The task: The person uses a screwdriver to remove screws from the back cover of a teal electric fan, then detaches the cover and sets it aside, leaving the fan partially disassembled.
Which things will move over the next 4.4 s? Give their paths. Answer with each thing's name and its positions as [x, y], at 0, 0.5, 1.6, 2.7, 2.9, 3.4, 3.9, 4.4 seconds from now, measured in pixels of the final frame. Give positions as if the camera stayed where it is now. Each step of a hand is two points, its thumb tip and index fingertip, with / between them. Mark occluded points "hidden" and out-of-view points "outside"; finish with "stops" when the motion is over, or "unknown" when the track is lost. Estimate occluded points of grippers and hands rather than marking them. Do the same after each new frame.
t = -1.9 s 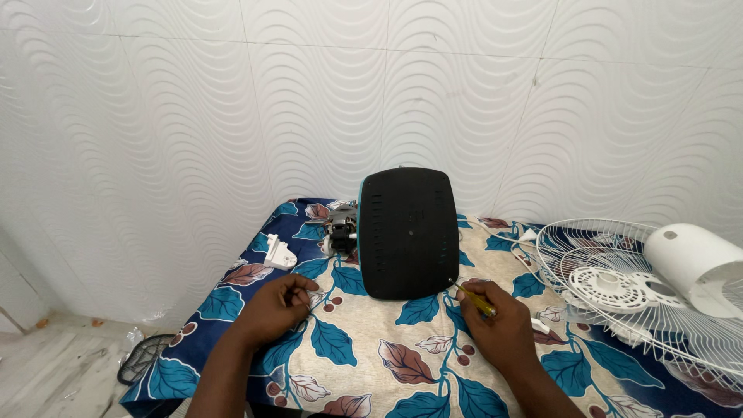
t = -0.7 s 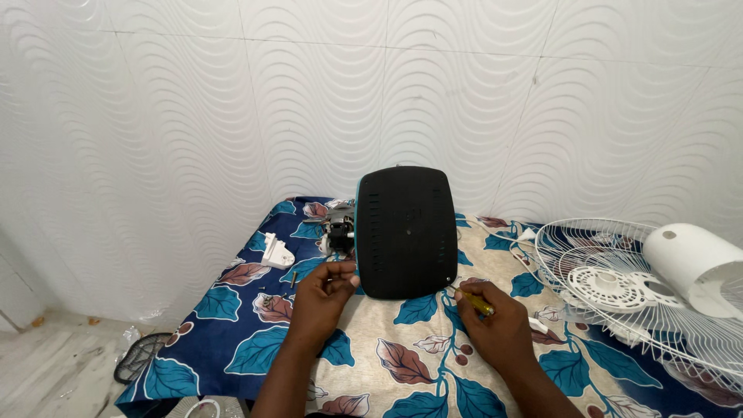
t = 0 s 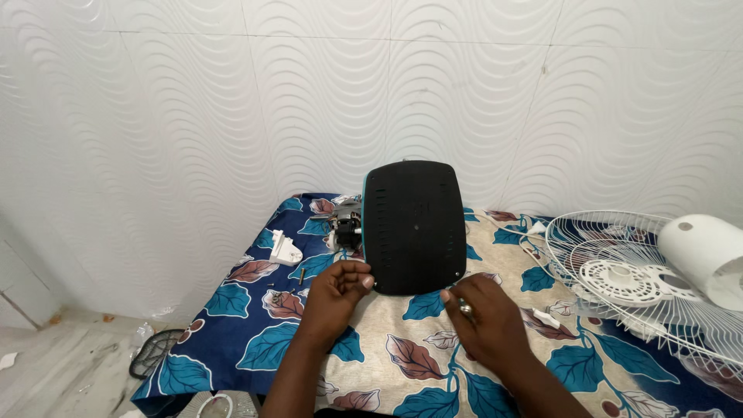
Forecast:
yellow-handled screwdriver: [462, 305] [397, 300] [403, 295] [401, 293] [402, 292] [413, 286] [433, 286] [431, 301]
right hand: [444, 297]/[451, 296] [382, 299]/[384, 288] [392, 293]/[395, 285] [387, 291]/[395, 286] [383, 291]/[400, 288] [401, 283]/[405, 279] [429, 267]/[421, 281] [422, 305]/[429, 294]

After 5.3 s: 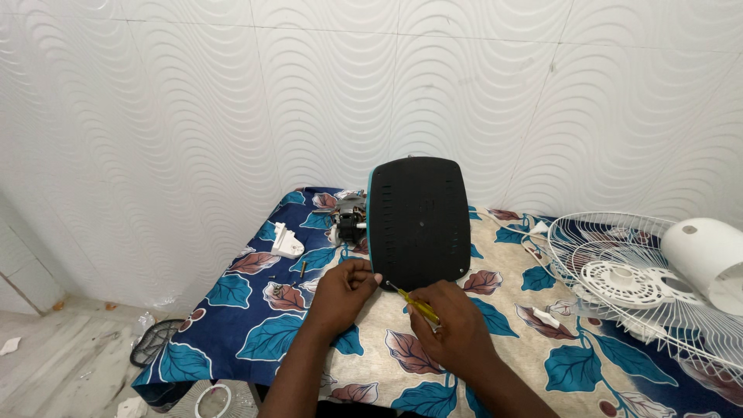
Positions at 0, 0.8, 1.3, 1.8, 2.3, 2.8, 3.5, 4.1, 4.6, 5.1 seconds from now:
right hand: [411, 313]/[414, 300] [405, 305]/[427, 308] [407, 312]/[413, 303] [415, 301]/[431, 304] [410, 311]/[416, 304] [409, 308]/[427, 309] [412, 302]/[424, 303] [402, 314]/[423, 321] [408, 310]/[416, 295] [404, 314]/[420, 301]

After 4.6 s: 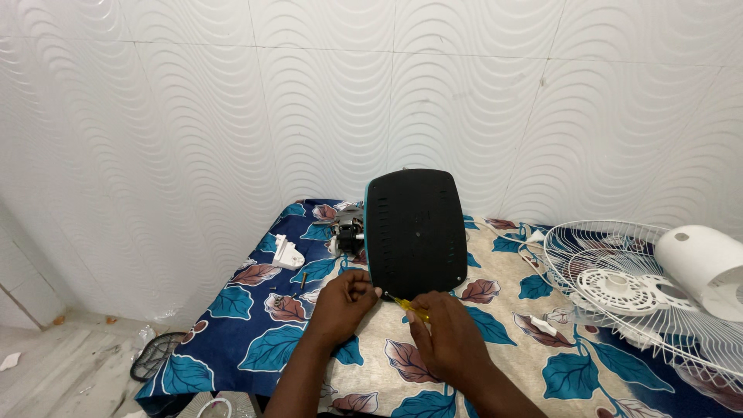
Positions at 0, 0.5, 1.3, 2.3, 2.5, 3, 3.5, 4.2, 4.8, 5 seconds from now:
black and teal fan base: [416, 233] [417, 234] [422, 235] [419, 234] [418, 234] [416, 235] [424, 237] [420, 243] [440, 247] [441, 247]
yellow-handled screwdriver: [409, 307] [410, 310] [409, 310] [427, 302] [426, 302] [429, 301] [446, 286] [449, 286] [456, 282] [459, 286]
left hand: [380, 292]/[374, 283] [382, 294]/[376, 285] [382, 293]/[376, 283] [389, 295]/[379, 286] [386, 276]/[376, 278] [384, 254]/[378, 253] [406, 280]/[385, 260] [358, 258]/[350, 246] [386, 285]/[375, 281] [389, 289]/[377, 286]
right hand: [409, 317]/[416, 302] [404, 320]/[420, 307] [401, 321]/[414, 307] [426, 299]/[433, 302] [425, 300]/[431, 304] [429, 298]/[433, 301] [445, 285]/[444, 287] [450, 282]/[453, 280] [453, 277]/[458, 286] [451, 277]/[457, 286]

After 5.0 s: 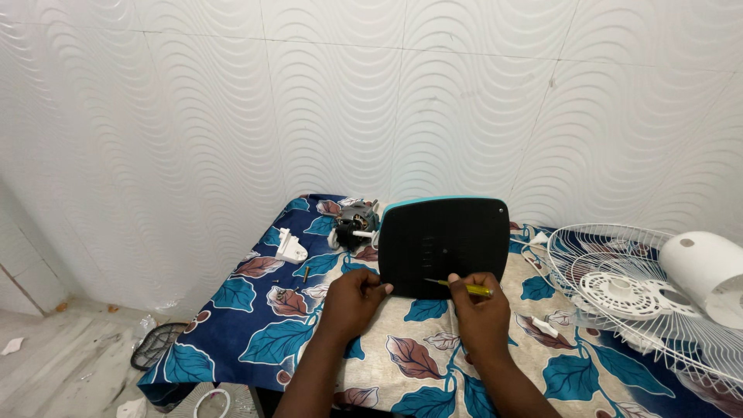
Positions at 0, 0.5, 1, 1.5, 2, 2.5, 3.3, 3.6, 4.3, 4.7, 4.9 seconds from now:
yellow-handled screwdriver: [460, 287] [458, 287] [457, 288] [457, 288] [443, 296] [443, 297] [441, 296] [440, 296] [442, 297] [447, 296] [453, 295]
left hand: [389, 288]/[377, 285] [357, 268]/[358, 264] [334, 290]/[328, 288] [377, 285]/[372, 281] [396, 301]/[387, 293] [397, 299]/[380, 289] [401, 297]/[387, 273] [397, 296]/[387, 273] [399, 297]/[387, 276] [401, 292]/[387, 277] [403, 283]/[388, 277]
right hand: [453, 278]/[458, 287] [450, 279]/[457, 288] [449, 280]/[457, 288] [449, 280]/[456, 289] [434, 288]/[443, 296] [433, 290]/[442, 297] [432, 290]/[442, 296] [431, 291]/[442, 297] [429, 291]/[440, 297] [436, 285]/[446, 294] [441, 282]/[446, 287]

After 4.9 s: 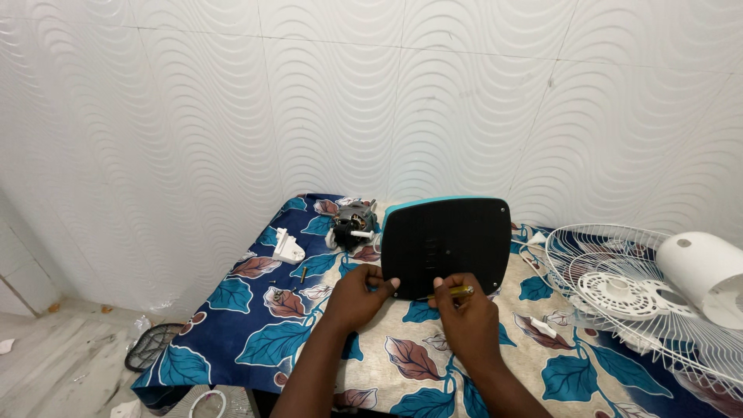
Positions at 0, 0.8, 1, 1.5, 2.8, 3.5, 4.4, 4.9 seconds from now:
yellow-handled screwdriver: [448, 294] [451, 291] [454, 294] [436, 312] [428, 309] stops
right hand: [437, 281]/[441, 286] [438, 279]/[443, 287] [439, 282]/[443, 294] [427, 317]/[436, 304] [423, 317]/[432, 296] [423, 308]/[439, 311] [425, 318]/[434, 303] [426, 318]/[433, 302]

